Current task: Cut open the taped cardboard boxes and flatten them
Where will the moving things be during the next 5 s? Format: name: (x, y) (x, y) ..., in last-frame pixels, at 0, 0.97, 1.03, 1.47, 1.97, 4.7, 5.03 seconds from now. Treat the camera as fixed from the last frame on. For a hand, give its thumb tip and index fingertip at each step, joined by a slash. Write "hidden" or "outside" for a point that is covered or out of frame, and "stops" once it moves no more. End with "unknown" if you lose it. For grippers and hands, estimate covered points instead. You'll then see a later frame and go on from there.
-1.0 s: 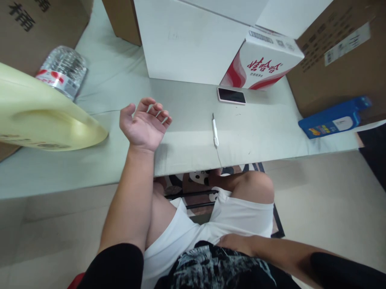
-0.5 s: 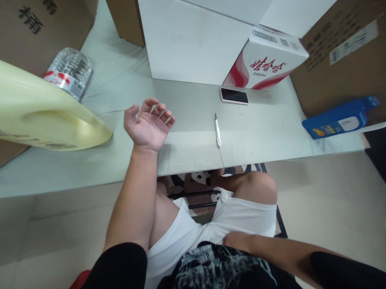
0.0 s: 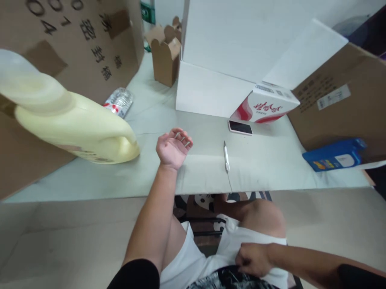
small brown cardboard box: (164, 58) (158, 62) (157, 63) (160, 96) (235, 162) (262, 158) (228, 157)
left hand: (168, 129)/(178, 133) (167, 126)/(178, 131) (168, 127)/(178, 131) (179, 138)/(189, 141) (203, 137)/(210, 149) unknown

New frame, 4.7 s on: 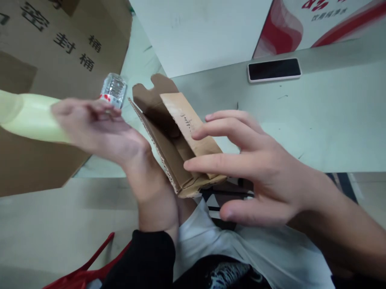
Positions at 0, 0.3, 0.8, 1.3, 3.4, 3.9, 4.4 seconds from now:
small brown cardboard box: (178, 140) (177, 141) (190, 124) (190, 126) (199, 124) (201, 123) (194, 120)
right hand: (211, 219)/(187, 175) (205, 211)/(206, 172) (237, 127)/(234, 106) (223, 132)/(221, 116) unknown

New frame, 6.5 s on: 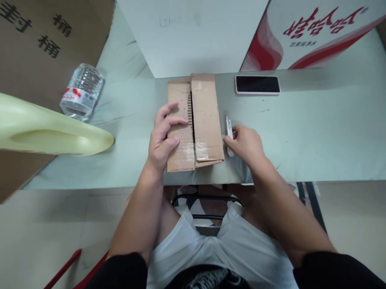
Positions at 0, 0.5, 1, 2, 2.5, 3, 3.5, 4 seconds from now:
small brown cardboard box: (194, 123) (207, 123) (203, 122) (203, 122) (204, 122) (185, 105) (183, 102) (197, 105)
white utility knife: (229, 134) (299, 113) (280, 173) (285, 182) (295, 169) (239, 129) stops
left hand: (182, 143)/(185, 125) (197, 143)/(199, 125) (195, 143)/(199, 125) (196, 145)/(196, 125) (193, 145)/(193, 123) (159, 130)/(159, 112) (152, 125)/(166, 110) (182, 132)/(174, 117)
right hand: (229, 138)/(230, 133) (297, 106)/(281, 92) (225, 152)/(230, 151) (225, 158)/(230, 155) (241, 163)/(251, 167) (245, 139)/(242, 129) (221, 136)/(223, 108) (227, 129)/(254, 94)

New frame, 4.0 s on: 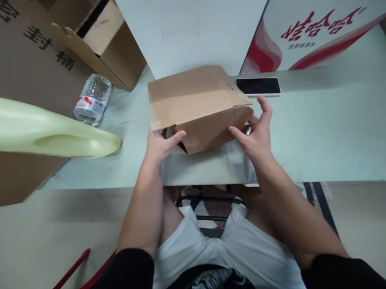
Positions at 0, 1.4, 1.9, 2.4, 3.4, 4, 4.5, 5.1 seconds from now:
small brown cardboard box: (198, 108) (208, 101) (195, 128) (186, 117) outside outside (377, 35) (377, 35)
left hand: (184, 135)/(177, 120) (189, 142)/(179, 127) unknown
right hand: (228, 130)/(253, 96) (245, 119)/(250, 101) (252, 118)/(246, 113) (264, 111)/(259, 103) outside outside (336, 93)/(342, 89) (120, 89)/(111, 86)

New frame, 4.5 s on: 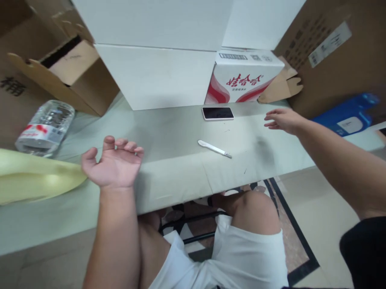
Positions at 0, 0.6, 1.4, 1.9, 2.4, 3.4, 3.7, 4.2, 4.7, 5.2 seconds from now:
small brown cardboard box: (74, 76) (74, 76) (74, 76) (82, 81) (99, 114) (175, 149) (174, 148) (178, 151) (172, 129) (191, 144)
left hand: (87, 142)/(107, 141) (40, 140)/(76, 162) (70, 152)/(96, 157) (75, 146)/(90, 154) outside/(42, 170) (137, 138)/(127, 126) (146, 140)/(132, 118) (150, 137)/(158, 133) unknown
right hand: (265, 119)/(267, 117) (97, 119)/(86, 117) (108, 122)/(92, 116) (76, 98)/(66, 94) (116, 111)/(110, 113) (206, 173)/(199, 164) (210, 164)/(214, 153) (215, 162)/(211, 144) (217, 169)/(212, 136) (209, 160)/(199, 154)

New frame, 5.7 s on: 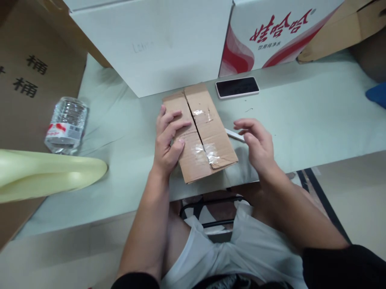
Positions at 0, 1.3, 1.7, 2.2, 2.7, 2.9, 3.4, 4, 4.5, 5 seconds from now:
white utility knife: (236, 136) (234, 121) (238, 118) (243, 114) (238, 116) (238, 116) (245, 109) (289, 157) (256, 184) (258, 187)
left hand: (184, 142)/(190, 125) (160, 128)/(181, 125) (104, 145)/(127, 138) (232, 224)/(241, 225) (227, 209)/(242, 196) (226, 224)/(241, 191) outside (210, 174)/(217, 152) (209, 181)/(209, 152) (210, 181)/(209, 154)
right hand: (239, 135)/(230, 128) (235, 131)/(236, 132) (239, 129)/(239, 130) (242, 126)/(245, 128) (239, 128)/(241, 130) (238, 127)/(240, 129) (243, 122)/(243, 125) (255, 148)/(269, 142) (224, 163)/(229, 166) (225, 162)/(226, 166)

